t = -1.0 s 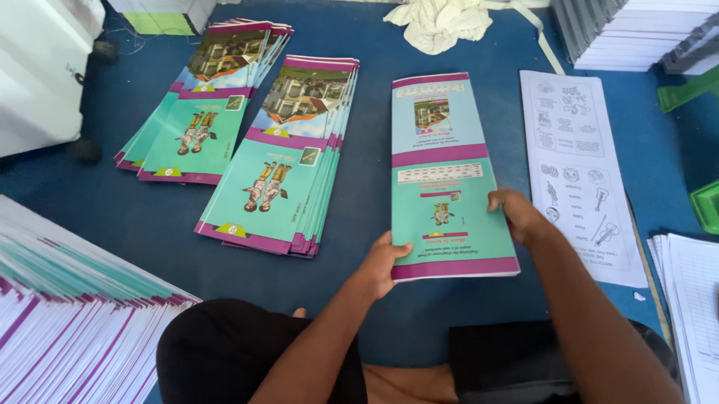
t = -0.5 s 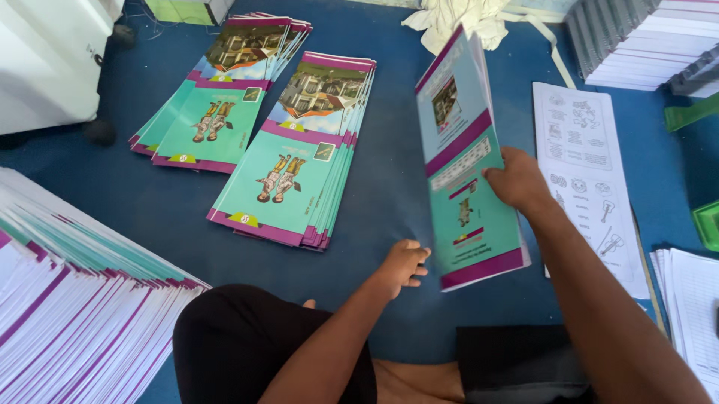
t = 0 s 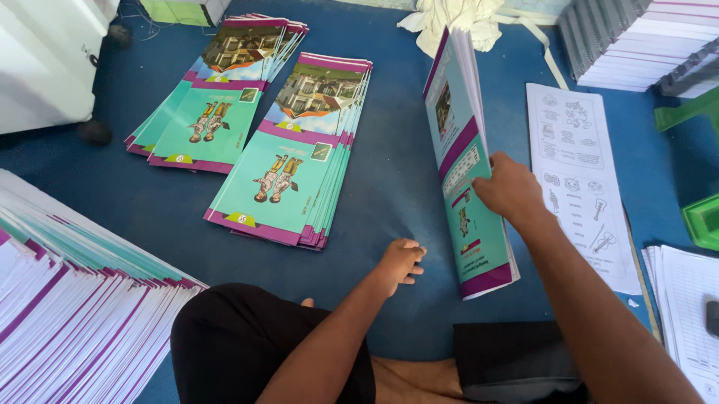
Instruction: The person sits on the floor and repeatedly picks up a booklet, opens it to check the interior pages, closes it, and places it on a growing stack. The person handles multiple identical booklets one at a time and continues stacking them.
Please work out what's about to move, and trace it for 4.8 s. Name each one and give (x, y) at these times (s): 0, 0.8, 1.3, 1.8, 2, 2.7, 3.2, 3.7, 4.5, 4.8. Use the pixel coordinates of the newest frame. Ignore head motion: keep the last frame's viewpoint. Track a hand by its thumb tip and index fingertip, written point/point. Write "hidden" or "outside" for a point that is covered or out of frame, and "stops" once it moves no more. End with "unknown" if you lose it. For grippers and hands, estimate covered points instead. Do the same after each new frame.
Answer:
bunch of teal and purple booklets: (464, 166) (452, 175) (446, 142) (484, 131) (485, 133) (481, 142) (478, 122) (387, 62) outside outside
left hand: (423, 250)/(417, 247) (413, 226)/(420, 232) (408, 177)/(409, 166) (431, 165)/(434, 155) (429, 163)/(432, 152) (431, 181)/(434, 168) (425, 167)/(431, 154) (346, 127)/(351, 108) outside outside
right hand: (476, 182)/(492, 166) (472, 186)/(466, 173) (481, 192)/(478, 172) (520, 145)/(528, 123) (517, 146)/(530, 121) (508, 157)/(521, 134) (508, 172)/(509, 150) (454, 205)/(447, 176) (200, 207)/(188, 155) outside

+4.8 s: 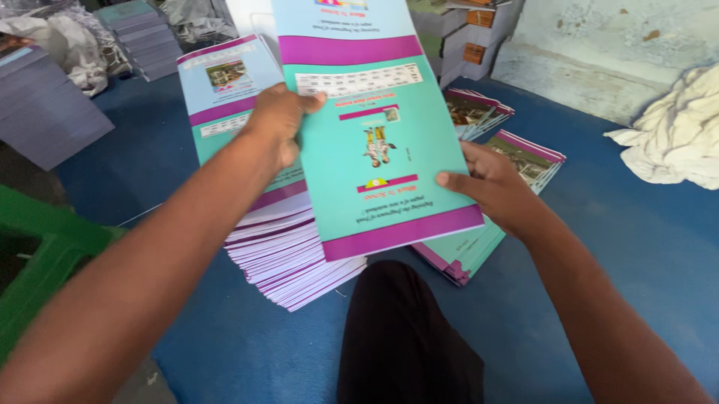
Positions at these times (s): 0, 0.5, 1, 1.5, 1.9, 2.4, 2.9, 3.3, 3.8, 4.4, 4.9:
bunch of teal and purple booklets: (356, 73) (268, 75) (258, 112) (256, 117) (254, 119) (252, 121) (261, 112) (255, 126) stops
left hand: (324, 93)/(328, 87) (226, 89)/(228, 82) (213, 112)/(209, 114) (218, 125)/(200, 125) (213, 128)/(200, 127) (220, 135)/(211, 133) (262, 127)/(257, 108) (411, 130)/(412, 114) (517, 219)/(518, 201) (505, 264)/(506, 246) (510, 273)/(488, 237)
right hand: (438, 178)/(430, 153) (340, 148)/(334, 135) (308, 158)/(317, 155) (304, 160)/(318, 145) (303, 158)/(309, 137) (304, 161)/(319, 131) (392, 147)/(393, 152) (507, 194)/(503, 197) (593, 264)/(585, 267) (664, 335)/(658, 336) (663, 349)/(665, 347)

